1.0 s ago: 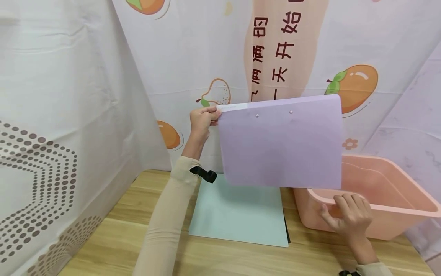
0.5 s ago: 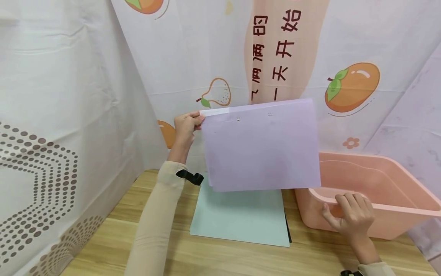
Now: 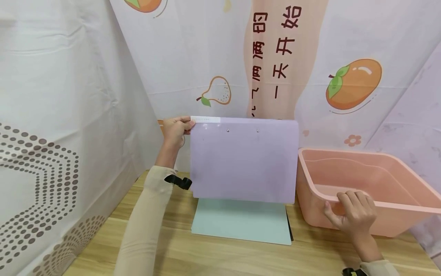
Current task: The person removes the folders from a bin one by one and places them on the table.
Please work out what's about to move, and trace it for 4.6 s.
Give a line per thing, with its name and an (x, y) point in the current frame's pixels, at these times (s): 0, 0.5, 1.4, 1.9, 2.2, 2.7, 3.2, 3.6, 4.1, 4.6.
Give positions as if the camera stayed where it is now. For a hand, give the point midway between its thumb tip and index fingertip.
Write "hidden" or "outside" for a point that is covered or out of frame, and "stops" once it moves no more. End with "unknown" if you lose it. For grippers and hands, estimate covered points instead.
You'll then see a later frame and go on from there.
purple folder: (244, 159) (241, 178) (239, 186) (242, 189) (245, 193) (243, 194) (241, 196) (238, 197) (233, 198) (233, 199)
left hand: (191, 119) (200, 133) (200, 142) (206, 143) (210, 144) (207, 148) (202, 153) (200, 155) (194, 158) (193, 161)

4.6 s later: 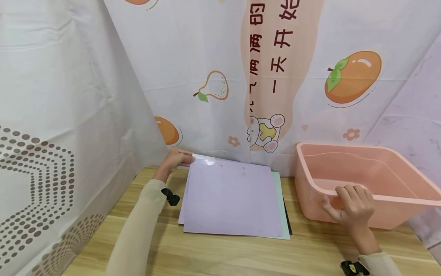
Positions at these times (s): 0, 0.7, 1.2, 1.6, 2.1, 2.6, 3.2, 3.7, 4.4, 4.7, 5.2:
purple folder: (232, 195) (233, 195) (236, 196) (238, 196) (239, 197) stops
left hand: (191, 157) (193, 157) (195, 157) (197, 157) (199, 159) (199, 160) (199, 159) (199, 160) (200, 162) stops

